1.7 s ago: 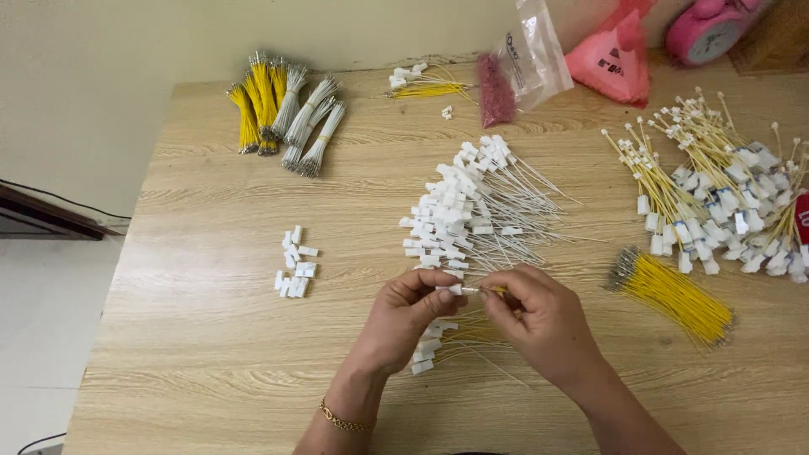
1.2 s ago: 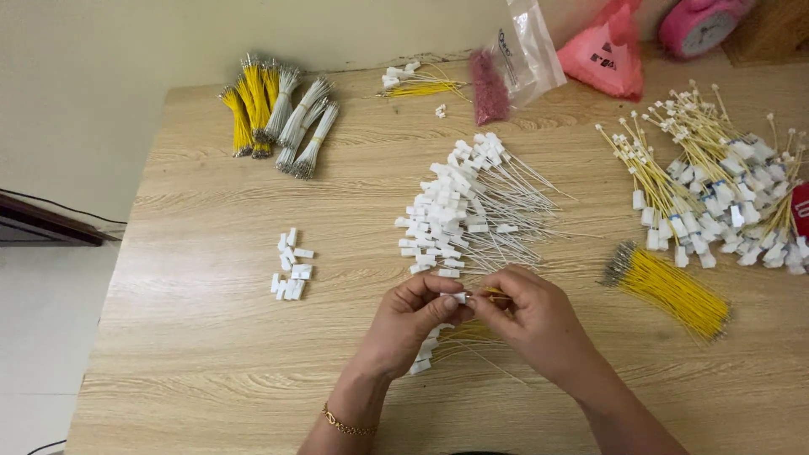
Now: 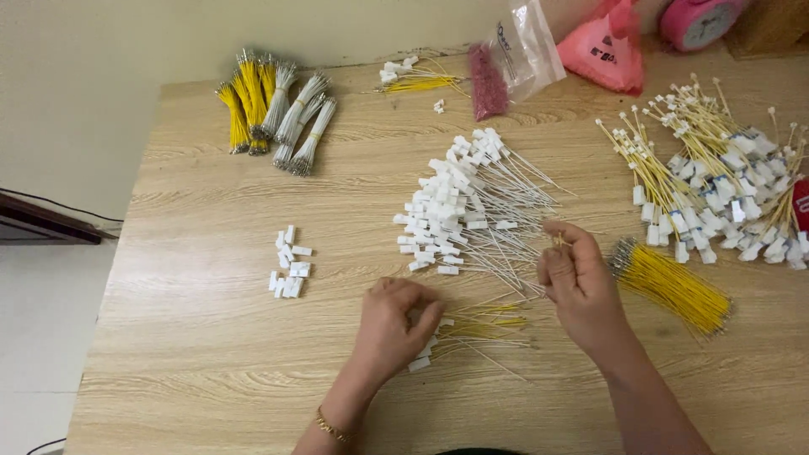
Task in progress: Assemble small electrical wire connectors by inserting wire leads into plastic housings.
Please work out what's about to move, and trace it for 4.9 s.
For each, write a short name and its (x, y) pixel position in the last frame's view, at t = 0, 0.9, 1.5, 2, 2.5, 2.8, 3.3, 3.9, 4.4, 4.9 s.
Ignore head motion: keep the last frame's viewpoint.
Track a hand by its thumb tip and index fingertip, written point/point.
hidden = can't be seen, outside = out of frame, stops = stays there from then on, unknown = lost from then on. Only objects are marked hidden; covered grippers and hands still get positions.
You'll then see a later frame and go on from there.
first small bunch of yellow wires: (559, 244) (507, 284) (498, 294) (499, 287) (481, 290) (474, 291) (510, 277) (497, 284) stops
white connector with wire lead: (447, 269) (453, 268) (452, 288) (456, 291) (457, 291) (442, 300) hidden hidden hidden hidden
left hand: (438, 305)/(435, 301) (449, 274)/(453, 264) (443, 284)/(453, 278) (444, 286)/(453, 281) (450, 288)/(457, 284) (440, 296)/(445, 291) (450, 280)/(444, 270) (447, 283)/(444, 274) (440, 273)/(447, 274) (430, 268)/(445, 276)
right hand: (545, 255)/(534, 243) (489, 288)/(485, 280) (482, 299)/(481, 292) (484, 295)/(483, 290) (472, 298)/(475, 290) (479, 287)/(470, 286) (499, 282)/(495, 279) (487, 292)/(481, 289) (487, 293)/(481, 289) (486, 293)/(486, 282)

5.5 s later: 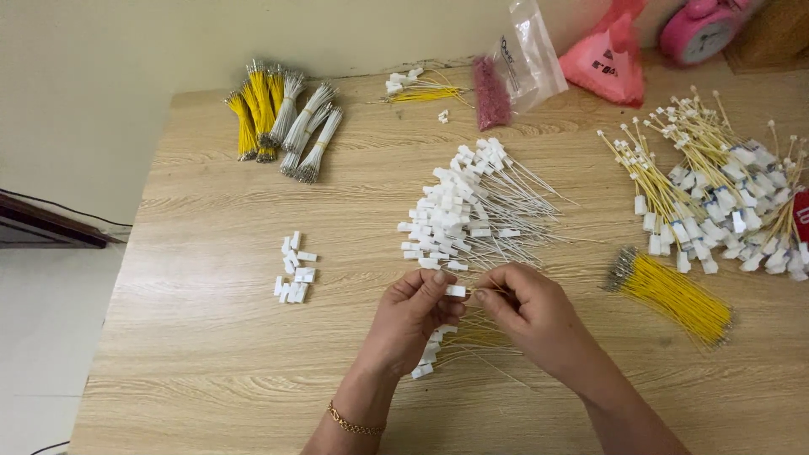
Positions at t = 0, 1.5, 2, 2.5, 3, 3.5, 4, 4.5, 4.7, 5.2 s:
first small bunch of yellow wires: (496, 291) (532, 264) (528, 264) (498, 281) (493, 302) (494, 305) (489, 298) (490, 299) (489, 299) (478, 301)
white connector with wire lead: hidden hidden hidden (433, 269) (447, 292) (451, 297) (450, 294) (451, 294) stops
left hand: (436, 275)/(448, 284) (446, 290)/(439, 287) (437, 268)/(439, 253) (435, 275)/(433, 263) (439, 291)/(449, 282) (441, 294)/(451, 287) (441, 292)/(450, 286) (441, 288)/(452, 284) (443, 287)/(453, 284) (447, 292)/(456, 289)
right hand: (480, 297)/(480, 289) (522, 271)/(516, 263) (516, 277)/(510, 258) (486, 290)/(480, 279) (474, 301)/(475, 290) (475, 304)/(476, 293) (478, 301)/(480, 293) (478, 302)/(485, 294) (478, 303)/(486, 294) (466, 301)/(473, 297)

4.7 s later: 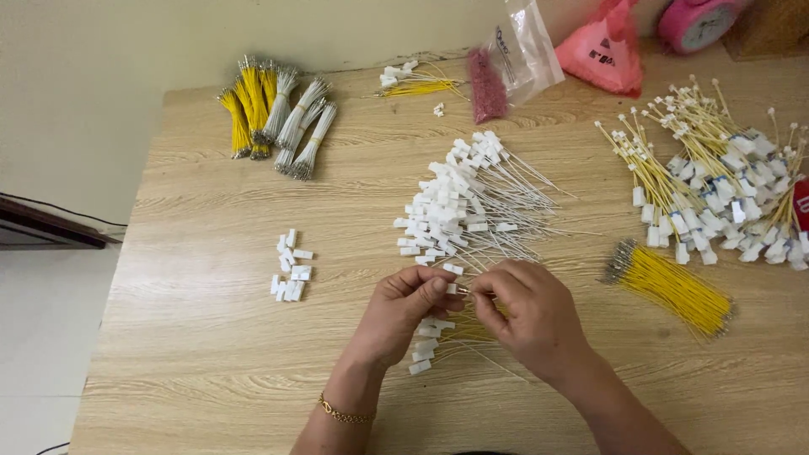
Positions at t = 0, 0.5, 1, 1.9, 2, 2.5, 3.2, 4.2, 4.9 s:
second small bunch of yellow wires: hidden hidden hidden hidden hidden (704, 253) (681, 277) (494, 279) (491, 287)
white connector with wire lead: (453, 269) (453, 269) (453, 269) hidden hidden hidden (435, 299) (452, 285) (460, 298)
left hand: (440, 282)/(450, 279) (444, 287)/(454, 285) (444, 302)/(442, 294) (448, 283)/(450, 273) (450, 283)/(451, 271) (448, 286)/(444, 276) (465, 282)/(456, 272) (439, 281)/(448, 275) (447, 292)/(456, 287)
right hand: (475, 298)/(482, 289) (462, 297)/(470, 292) (594, 277)/(600, 261) (703, 252)/(706, 239) (706, 249)/(704, 234) (686, 254)/(685, 252) (692, 240)/(673, 250) (484, 292)/(483, 279) (477, 300)/(482, 293)

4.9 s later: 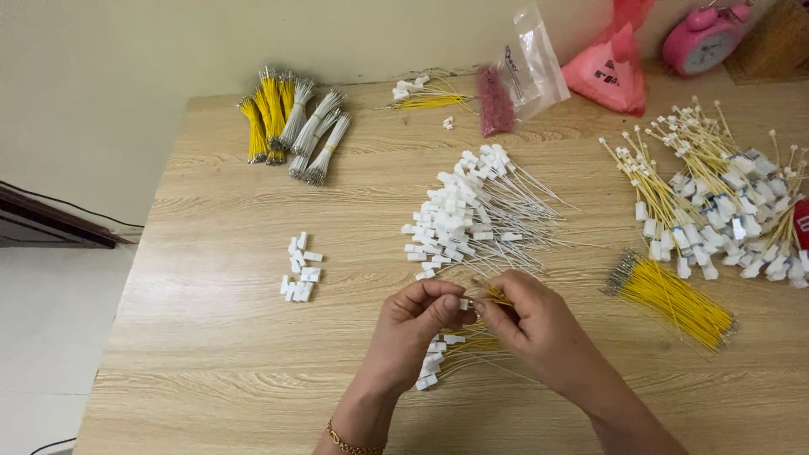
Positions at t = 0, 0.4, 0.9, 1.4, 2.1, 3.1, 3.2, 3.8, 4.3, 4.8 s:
second small bunch of yellow wires: (496, 294) (476, 308) (565, 254) (549, 270) (547, 268) (505, 279) (502, 283) (500, 288) (484, 292) (567, 243)
white connector with wire lead: (464, 305) (454, 311) (451, 339) stops
white connector with wire lead: hidden hidden hidden hidden hidden (461, 282) (459, 286) (458, 294) (454, 299) (435, 313)
left hand: (451, 299)/(461, 294) (448, 309)/(454, 305) (439, 313)/(437, 306) (459, 248)/(466, 244) (467, 252)/(471, 243) (461, 288)/(466, 273) (456, 292)/(462, 277) (454, 298)/(458, 289) (455, 302)/(457, 295) (436, 293)/(436, 289)
right hand: (482, 307)/(486, 300) (471, 317)/(477, 312) (554, 263)/(543, 260) (528, 277)/(522, 269) (528, 277)/(522, 270) (495, 288)/(497, 274) (490, 293)/(494, 280) (486, 298)/(491, 296) (473, 299)/(479, 297) (559, 253)/(552, 246)

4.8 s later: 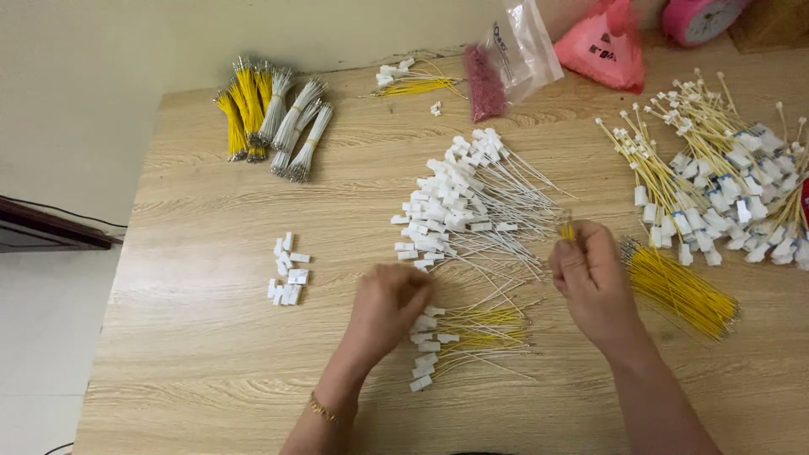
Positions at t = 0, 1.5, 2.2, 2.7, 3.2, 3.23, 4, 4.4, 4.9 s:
second small bunch of yellow wires: (568, 235) (511, 275) (505, 291) (501, 287) (472, 288) (472, 287) (532, 269) (521, 266) (513, 274)
left hand: (433, 290)/(433, 286) (463, 282)/(467, 275) (441, 280)/(453, 275) (446, 287)/(456, 280) (442, 292)/(448, 287) (441, 292)/(448, 286) (431, 248)/(436, 241) (432, 251)/(434, 244) (442, 277)/(450, 262)
right hand: (560, 246)/(552, 238) (491, 287)/(487, 284) (486, 299)/(489, 292) (481, 296)/(483, 291) (466, 294)/(467, 291) (468, 292)/(467, 291) (514, 275)/(511, 270) (500, 273)/(494, 269) (492, 280)/(485, 270)

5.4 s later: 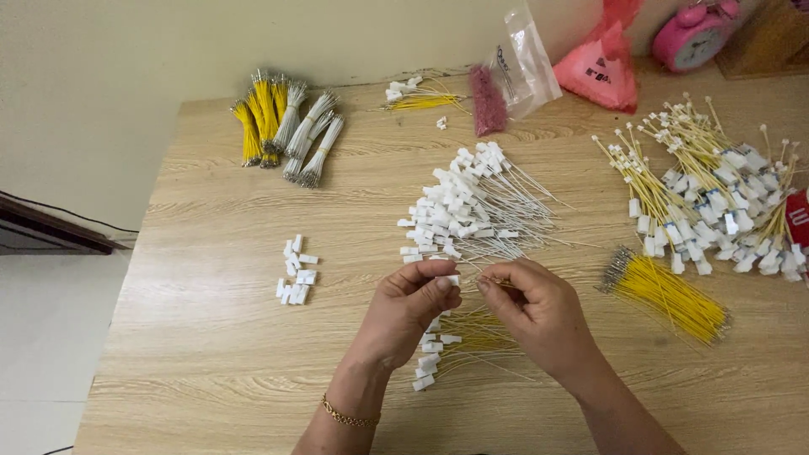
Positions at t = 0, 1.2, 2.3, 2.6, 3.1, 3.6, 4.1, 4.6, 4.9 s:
second small bunch of yellow wires: (504, 283) (487, 295) (519, 276) (514, 279) (502, 288) (499, 296) (492, 291) (476, 294) (506, 271)
white connector with wire lead: (451, 281) (460, 297) hidden hidden hidden hidden hidden hidden hidden
white connector with wire lead: hidden hidden hidden hidden (444, 276) (450, 290) (451, 292) (446, 298) (429, 307)
left hand: (442, 281)/(450, 268) (451, 294)/(457, 290) (453, 259)/(457, 249) (453, 260)/(450, 253) (448, 286)/(449, 269) (455, 298)/(457, 286) (456, 300)/(460, 288) (452, 303)/(455, 293) (438, 311)/(435, 299)
right hand: (485, 289)/(483, 279) (472, 299)/(476, 293) (501, 285)/(497, 281) (495, 284)/(490, 279) (486, 293)/(486, 284) (482, 302)/(485, 289) (479, 299)/(481, 292) (466, 301)/(470, 298) (504, 271)/(490, 268)

